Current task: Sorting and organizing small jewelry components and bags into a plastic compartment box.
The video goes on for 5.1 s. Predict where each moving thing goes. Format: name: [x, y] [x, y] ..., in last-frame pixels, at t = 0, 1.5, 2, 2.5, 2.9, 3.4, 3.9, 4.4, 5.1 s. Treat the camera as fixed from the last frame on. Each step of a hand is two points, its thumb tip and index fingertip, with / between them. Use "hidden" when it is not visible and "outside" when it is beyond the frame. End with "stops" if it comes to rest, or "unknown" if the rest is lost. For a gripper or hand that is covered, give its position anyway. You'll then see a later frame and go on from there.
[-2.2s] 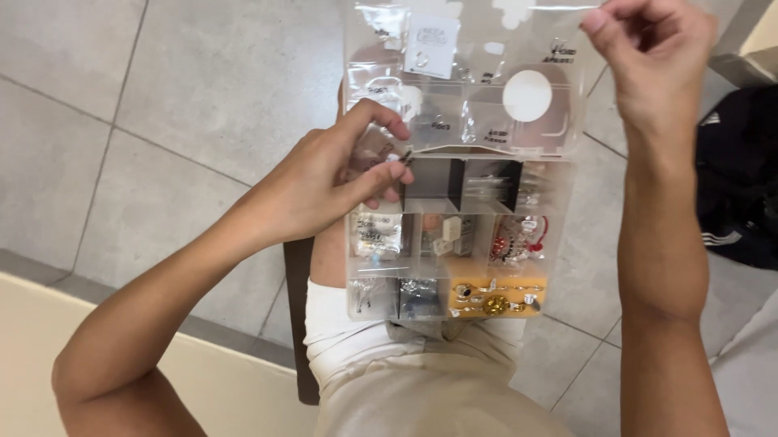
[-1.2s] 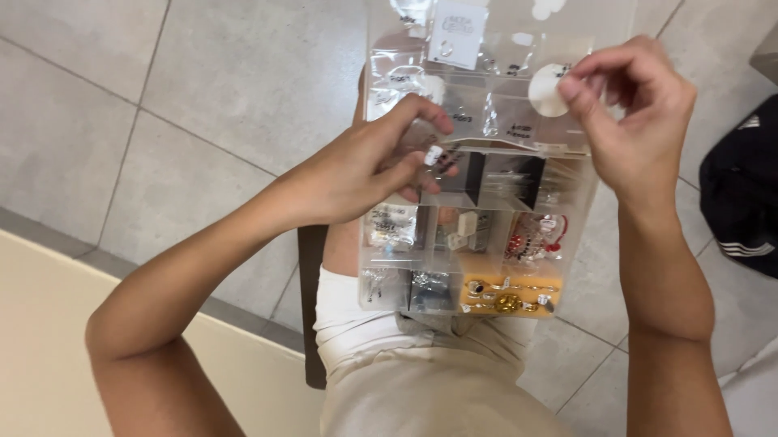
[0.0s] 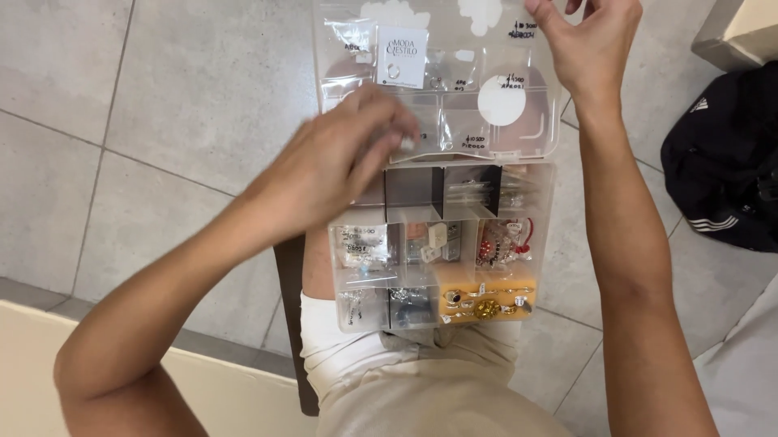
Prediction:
clear bag with black handwritten label: [520, 28] hidden hidden [531, 24] [548, 37] [367, 183] [353, 181] hidden hidden
clear bag with tagged jewelry, APQ 023: [405, 143] hidden hidden [463, 29] stops
left hand: [389, 135]/[411, 136] [279, 403]/[312, 341] [400, 225]/[384, 208] [316, 257]/[324, 250] [295, 249]/[309, 238] [296, 214]/[288, 207] [295, 213]/[292, 209] stops

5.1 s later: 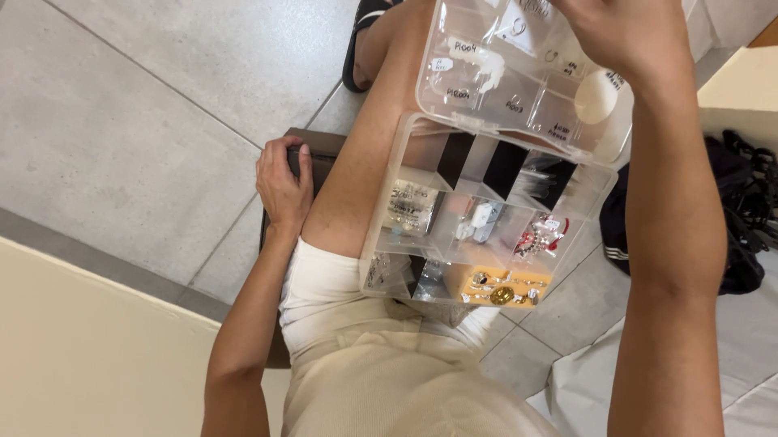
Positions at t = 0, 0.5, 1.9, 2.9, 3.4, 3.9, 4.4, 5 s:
clear bag labeled PIE004: [453, 83] [453, 83] [428, 152] hidden hidden hidden hidden hidden
clear bag labeled PI003: [514, 102] [514, 102] hidden [519, 106] [436, 155] hidden hidden hidden

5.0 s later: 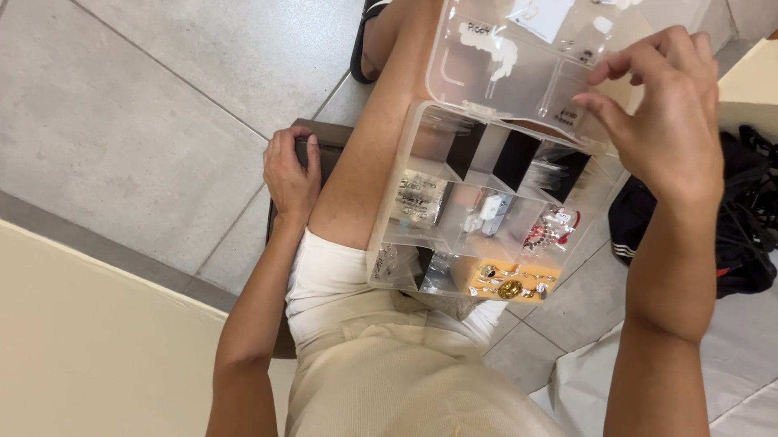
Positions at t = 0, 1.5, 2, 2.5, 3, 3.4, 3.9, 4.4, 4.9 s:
clear bag with handwritten price and AP code: [634, 58] [634, 58] [654, 58] [631, 154] [505, 154] [492, 150] [439, 147] [431, 150] hidden
clear bag with handwritten price and PIE code: [568, 107] [435, 145] hidden hidden hidden hidden hidden hidden hidden
left hand: [310, 139]/[308, 136] [310, 136]/[308, 133] [484, 196]/[456, 187] [499, 227]/[427, 180] [451, 162]/[433, 171] [427, 159]/[419, 150] [310, 126]/[313, 125] [321, 127]/[322, 130] [318, 127]/[321, 130]
right hand: [573, 95]/[598, 79] [643, 40]/[685, 16] [675, 25]/[686, 25] [643, 125]/[645, 128] [524, 143]/[532, 143] [511, 143]/[519, 144] [433, 141]/[448, 142] [436, 126]/[458, 140] [494, 42]/[524, 47]

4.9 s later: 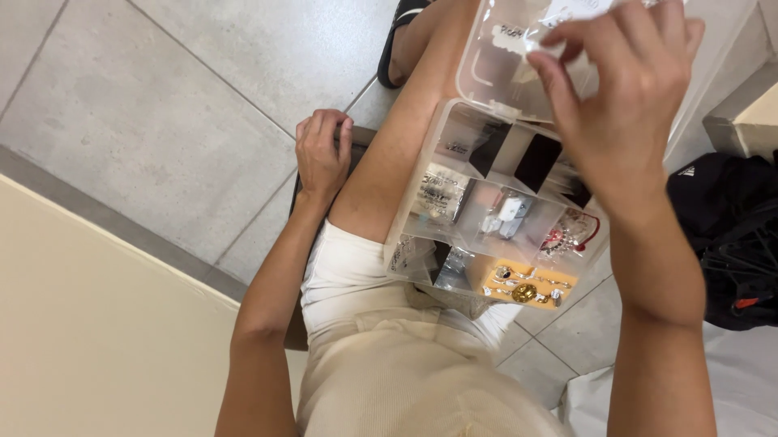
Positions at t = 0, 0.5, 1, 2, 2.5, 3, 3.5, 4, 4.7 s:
clear bag with tagged jewelry, APQ 023: outside outside outside hidden hidden [676, 7] [472, 146] hidden hidden
clear bag labeled PI004: [512, 30] [511, 49] [490, 120] [468, 142] hidden hidden hidden hidden hidden
tiny clear bag with small piercing: [614, 54] [614, 54] [614, 54] [614, 54] [614, 54] [614, 54] [614, 54] [618, 58] [652, 60]
right hand: [522, 39]/[551, 45] [500, 65]/[530, 20] [503, 110]/[521, 108] [464, 136]/[494, 139] unknown

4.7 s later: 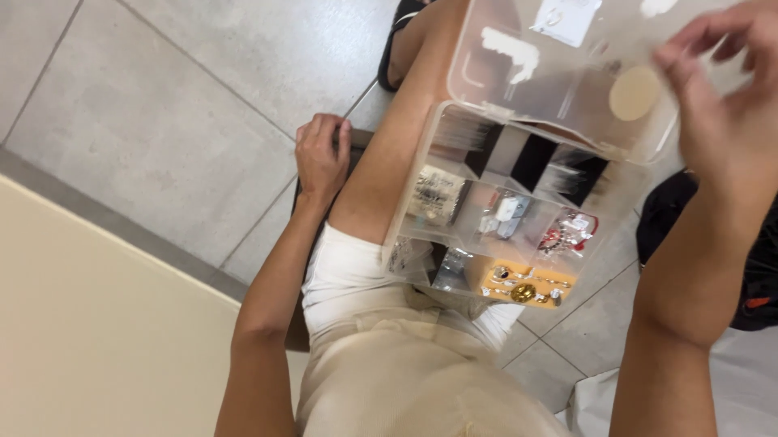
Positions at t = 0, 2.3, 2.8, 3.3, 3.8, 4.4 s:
clear bag with white jewelry card: [565, 17] [481, 148] [475, 151] hidden hidden hidden
clear bag with short handwritten code: hidden hidden hidden hidden [546, 31] [479, 170]
right hand: [659, 45]/[688, 48] [507, 142]/[523, 139] [465, 147]/[482, 145] unknown

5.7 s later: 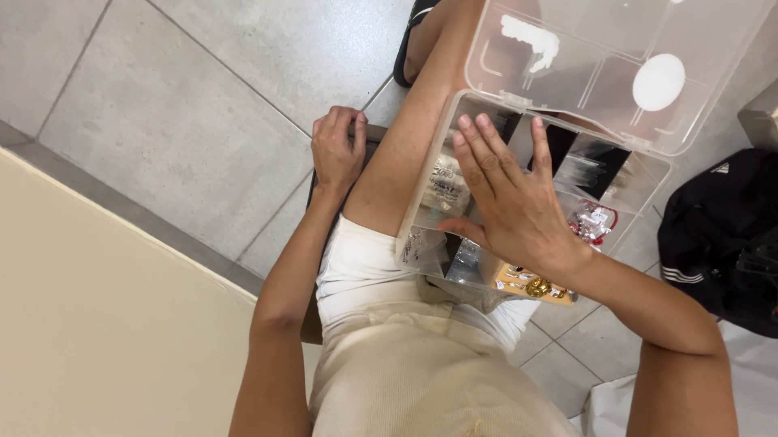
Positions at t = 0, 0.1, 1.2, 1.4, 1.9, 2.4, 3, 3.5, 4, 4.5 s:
clear bag with white jewelry card: hidden hidden hidden hidden [497, 131] [498, 122] [513, 118] [513, 117] hidden hidden
left hand: [359, 117]/[360, 122] [358, 117]/[359, 121] [461, 128]/[481, 133] [484, 118]/[494, 129] [483, 131]/[493, 137] [475, 121]/[489, 126] [497, 102]/[505, 115] [491, 106]/[503, 119] [482, 100]/[495, 113] [484, 189]/[500, 162]
right hand: [433, 224]/[458, 138] [444, 223]/[471, 136] [662, 267]/[661, 240] [633, 240]/[628, 225] [472, 163]/[524, 134] [472, 164]/[518, 135] [485, 167]/[513, 130] [482, 168]/[512, 131] [504, 182]/[531, 133] [607, 220]/[639, 188]

